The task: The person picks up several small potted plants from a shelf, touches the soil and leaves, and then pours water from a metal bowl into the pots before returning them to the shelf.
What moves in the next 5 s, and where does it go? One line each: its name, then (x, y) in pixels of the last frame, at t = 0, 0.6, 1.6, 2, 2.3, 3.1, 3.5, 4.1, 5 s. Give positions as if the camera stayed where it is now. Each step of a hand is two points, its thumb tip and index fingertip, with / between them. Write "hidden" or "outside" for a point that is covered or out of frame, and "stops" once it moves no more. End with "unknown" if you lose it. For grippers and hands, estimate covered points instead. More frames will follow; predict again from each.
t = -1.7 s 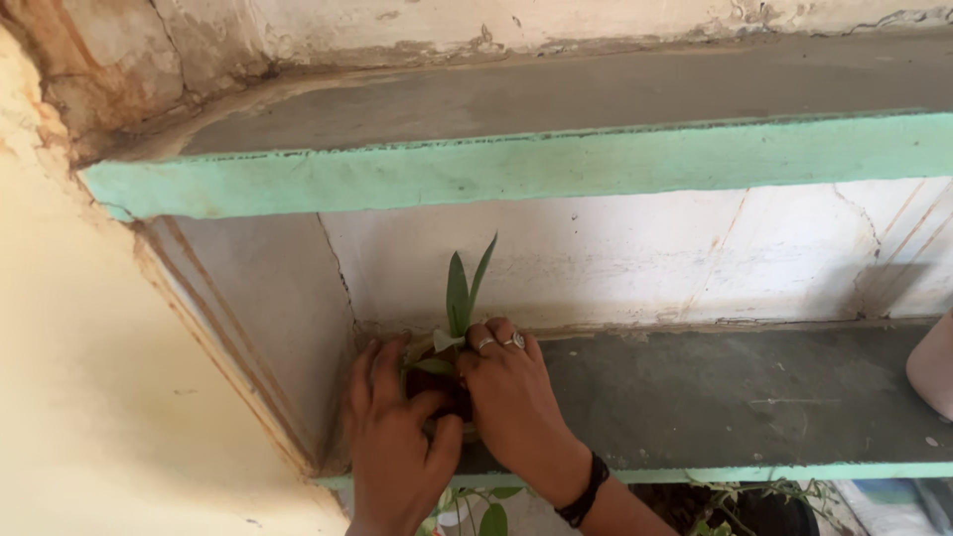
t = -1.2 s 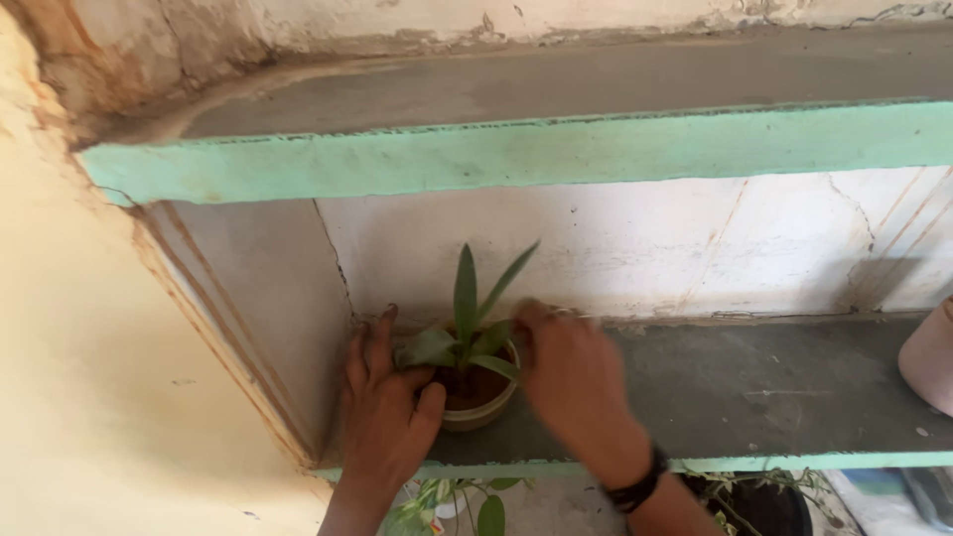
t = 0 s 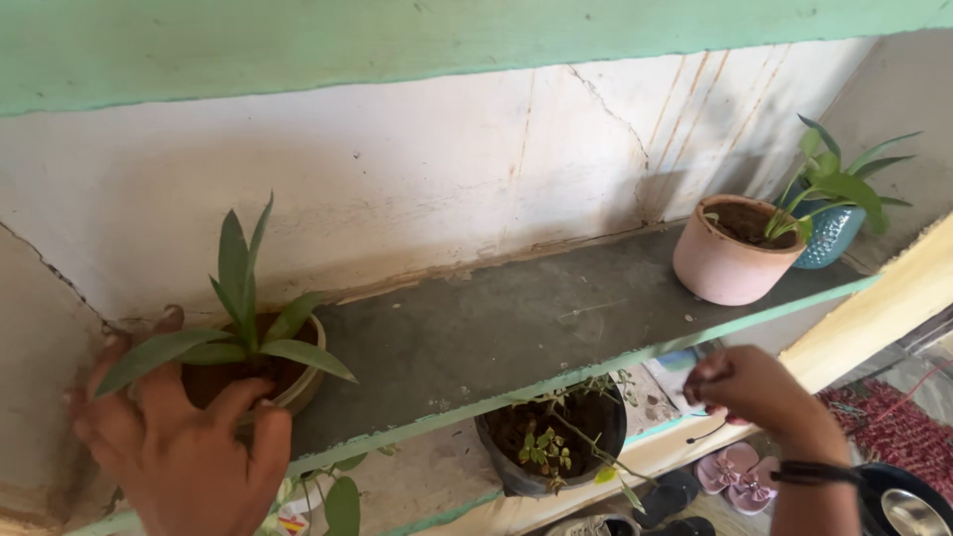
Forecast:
left hand: (252, 410)/(246, 400) (247, 411)/(235, 400) (216, 376)/(222, 372) (203, 387)/(216, 387) (202, 407)/(200, 407) (217, 413)/(208, 410) (222, 407)/(220, 421) (205, 432)/(204, 411) outside/(220, 522)
right hand: (688, 389)/(684, 384) (557, 366)/(547, 351) (317, 398)/(305, 376) (300, 430)/(256, 395) (291, 424)/(246, 386) (327, 406)/(285, 376) (317, 430)/(263, 383) (288, 429)/(250, 409) (340, 535)/(314, 506)

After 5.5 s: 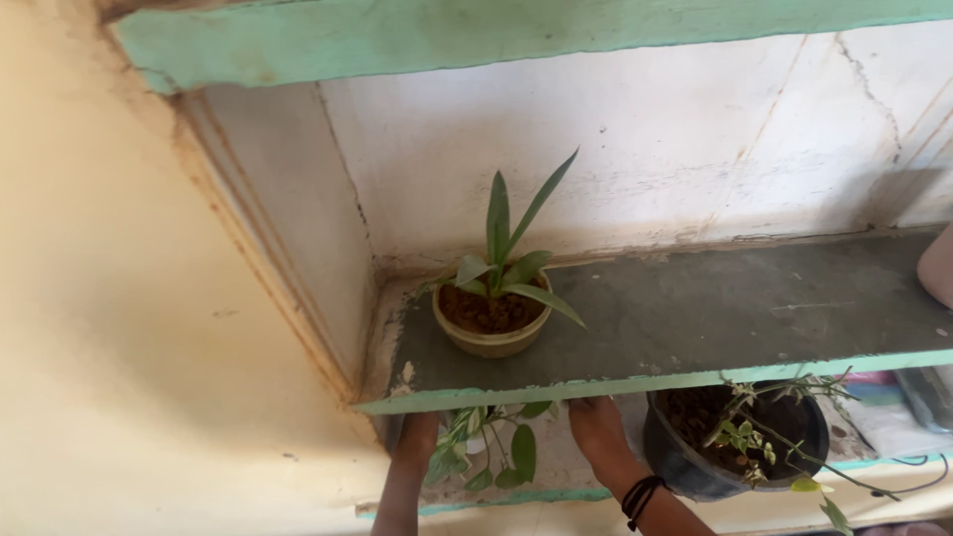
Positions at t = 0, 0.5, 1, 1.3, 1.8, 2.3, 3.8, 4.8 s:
left hand: (430, 388)/(435, 389) (444, 375)/(438, 370) (461, 394)/(451, 381) (465, 402)/(453, 384) (474, 430)/(460, 404) (478, 428)/(467, 410) (474, 430)/(456, 412) (464, 418)/(453, 403)
right hand: (572, 400)/(567, 404) (512, 436)/(514, 431) (494, 437)/(498, 416) (491, 441)/(503, 428) (496, 432)/(503, 418) (498, 415)/(503, 404) (496, 423)/(501, 402) (522, 399)/(524, 404)

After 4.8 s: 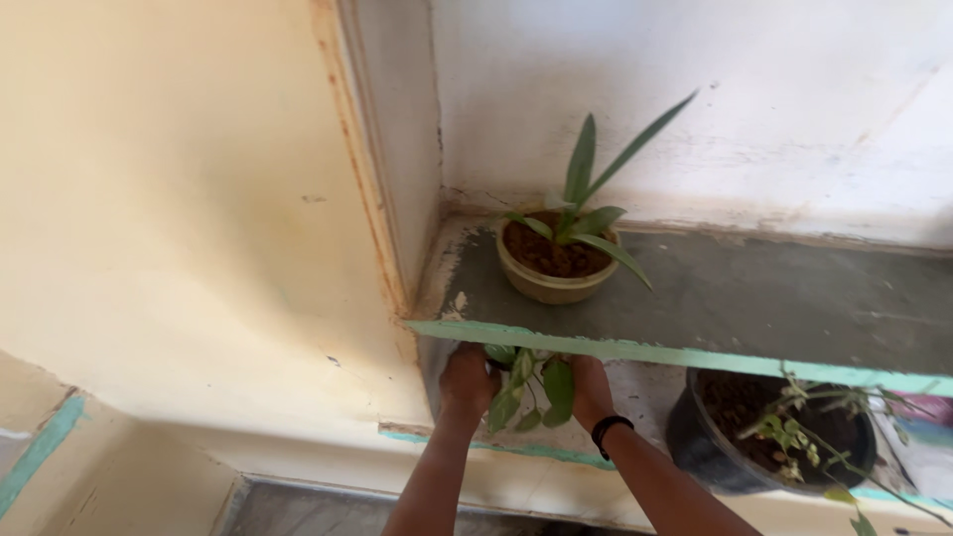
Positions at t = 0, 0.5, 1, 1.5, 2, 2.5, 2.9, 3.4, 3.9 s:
left hand: (499, 374)/(491, 358) (487, 377)/(488, 362) (798, 436)/(779, 431) outside outside outside outside outside outside
right hand: (558, 368)/(559, 374) (587, 370)/(583, 359) (823, 454)/(812, 418) outside outside outside outside outside outside

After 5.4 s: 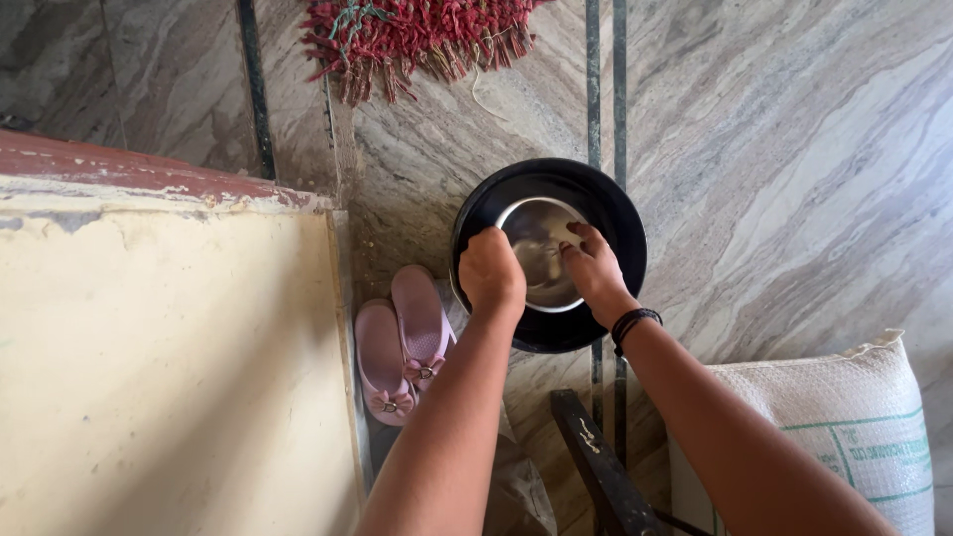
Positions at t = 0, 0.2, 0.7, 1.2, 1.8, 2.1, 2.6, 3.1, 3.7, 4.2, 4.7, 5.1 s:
stainless steel bowl: (541, 255) (529, 263) (535, 254) (542, 289) (562, 398) outside outside hidden hidden hidden hidden hidden
left hand: (496, 250)/(500, 254) (493, 240)/(499, 243) (495, 250)/(488, 239) (486, 297)/(476, 285) (484, 459)/(469, 453) outside outside unknown
right hand: (565, 246)/(569, 224) (562, 254)/(573, 234) (562, 262)/(567, 242) (630, 257)/(615, 245) (629, 346)/(609, 345) (642, 455)/(615, 447) outside unknown

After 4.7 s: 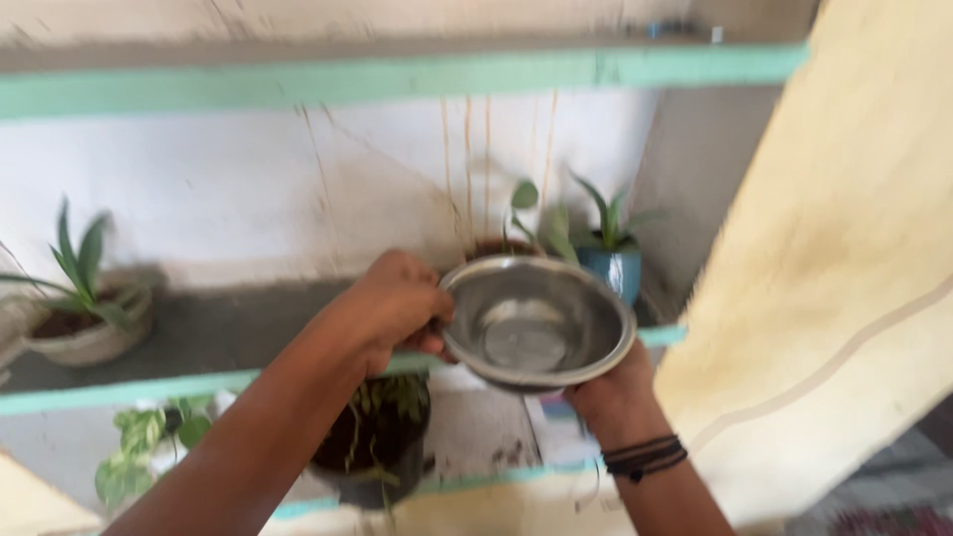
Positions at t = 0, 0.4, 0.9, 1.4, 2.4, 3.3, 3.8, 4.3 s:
stainless steel bowl: (535, 323) (484, 238) (457, 203) (457, 186) (463, 174) (424, 170) (429, 172) (437, 167)
left hand: (451, 307)/(452, 312) (403, 228)/(405, 238) (378, 184)/(378, 192) (379, 162)/(375, 166) (390, 154)/(393, 162) (348, 154)/(356, 157) (356, 150)/(355, 145) (365, 149)/(368, 149)
right hand: (610, 296)/(576, 282) (569, 259)/(572, 255) (536, 191)/(516, 181) (529, 183)/(500, 167) (529, 174)/(519, 178) (531, 155)/(533, 158) (503, 160)/(494, 165) (511, 179)/(501, 179)

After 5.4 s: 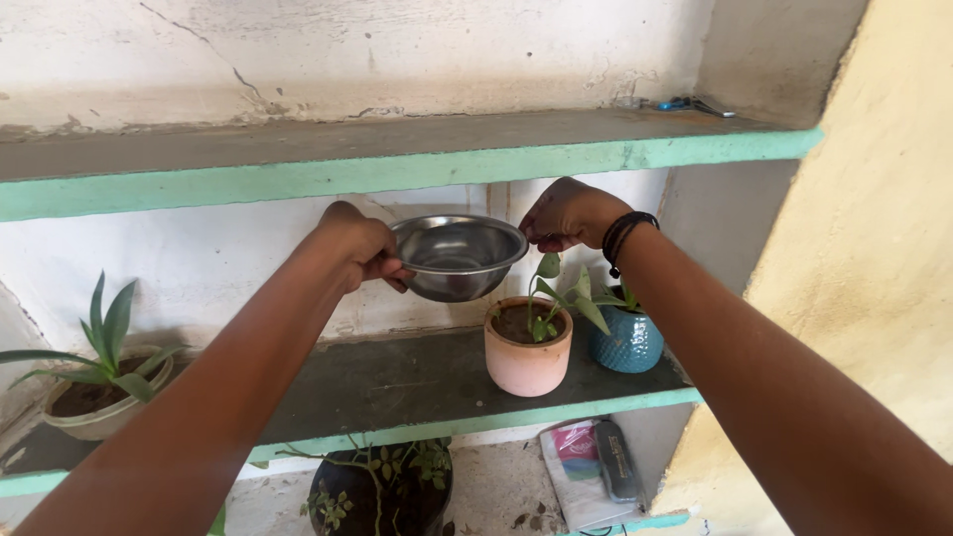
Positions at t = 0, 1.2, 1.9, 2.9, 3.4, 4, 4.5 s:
stainless steel bowl: (456, 256) (587, 261) (589, 260) (581, 256) (577, 256) (545, 245) (510, 249)
left hand: (392, 249)/(394, 255) (525, 240)/(523, 245) (534, 233)/(535, 245) (528, 234)/(530, 246) (516, 238)/(516, 241) (479, 228)/(483, 237) (443, 237)/(445, 242)
right hand: (535, 235)/(525, 235) (672, 212)/(670, 222) (657, 253)/(632, 254) (647, 246)/(631, 262) (633, 240)/(638, 244) (612, 232)/(623, 228) (578, 226)/(564, 225)

